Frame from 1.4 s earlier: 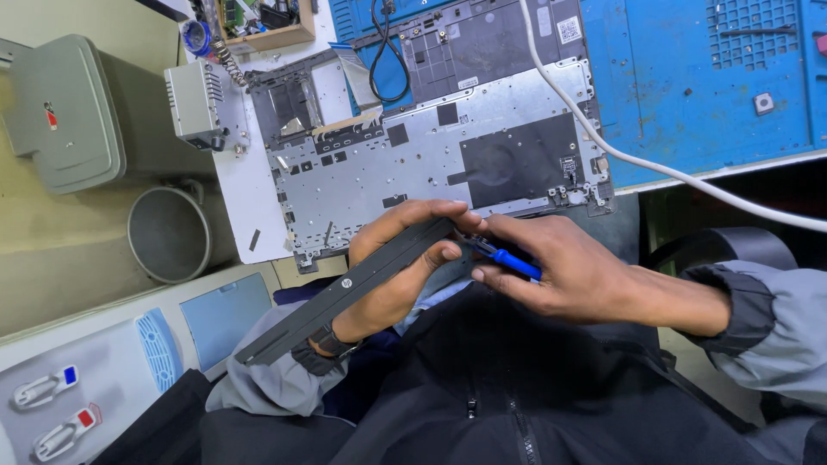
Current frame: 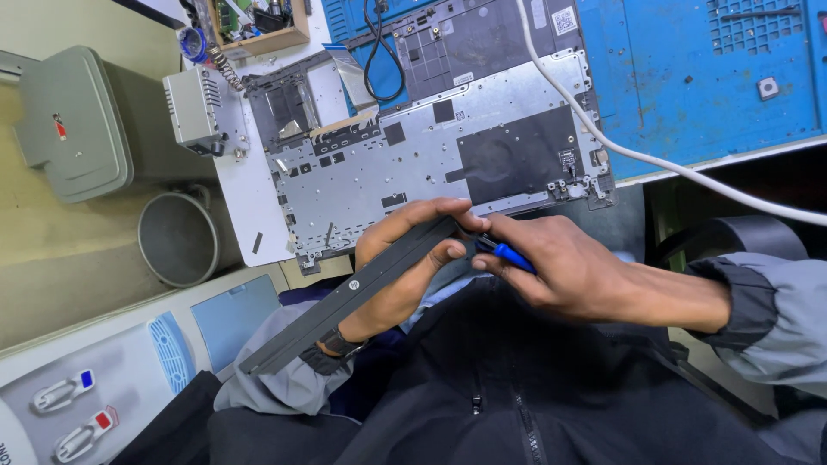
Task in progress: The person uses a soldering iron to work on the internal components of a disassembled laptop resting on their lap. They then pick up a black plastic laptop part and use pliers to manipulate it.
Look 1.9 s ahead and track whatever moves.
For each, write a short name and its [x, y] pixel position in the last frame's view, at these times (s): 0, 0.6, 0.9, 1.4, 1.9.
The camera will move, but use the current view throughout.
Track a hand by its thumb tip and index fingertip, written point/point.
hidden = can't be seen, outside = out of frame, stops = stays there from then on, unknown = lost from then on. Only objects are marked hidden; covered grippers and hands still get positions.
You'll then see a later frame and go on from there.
black HP laptop hinge cover: [353, 291] [333, 267] [343, 253] stops
blue-handled cutting pliers: [505, 253] [505, 263] [501, 277] [491, 260] [472, 261]
left hand: [471, 243]/[469, 203] [448, 229]/[453, 187] [449, 227]/[462, 187] [447, 228]/[472, 190] [450, 229]/[472, 192]
right hand: [475, 256]/[481, 243] [494, 273]/[488, 258] [493, 259]/[480, 229] [493, 242]/[475, 217] [479, 235]/[467, 213]

